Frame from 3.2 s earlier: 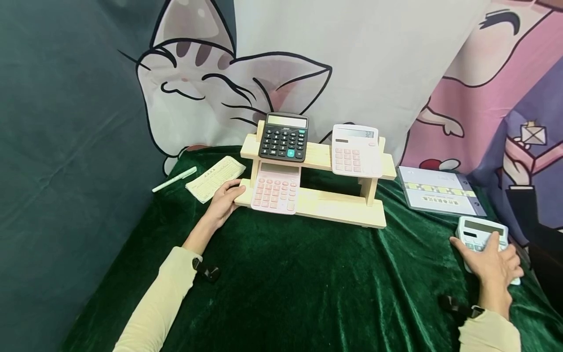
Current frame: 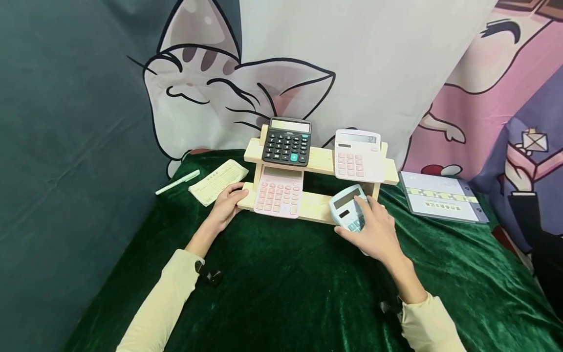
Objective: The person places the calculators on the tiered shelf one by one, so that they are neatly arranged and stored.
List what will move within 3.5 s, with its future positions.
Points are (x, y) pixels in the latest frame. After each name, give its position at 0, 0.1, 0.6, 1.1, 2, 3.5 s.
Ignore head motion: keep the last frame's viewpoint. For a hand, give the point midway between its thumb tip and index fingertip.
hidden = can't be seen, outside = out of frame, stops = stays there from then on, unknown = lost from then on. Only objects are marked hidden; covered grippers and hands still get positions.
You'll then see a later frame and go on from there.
light blue calculator: (355, 218) (351, 216) (347, 214) (349, 214) (349, 206) (348, 199)

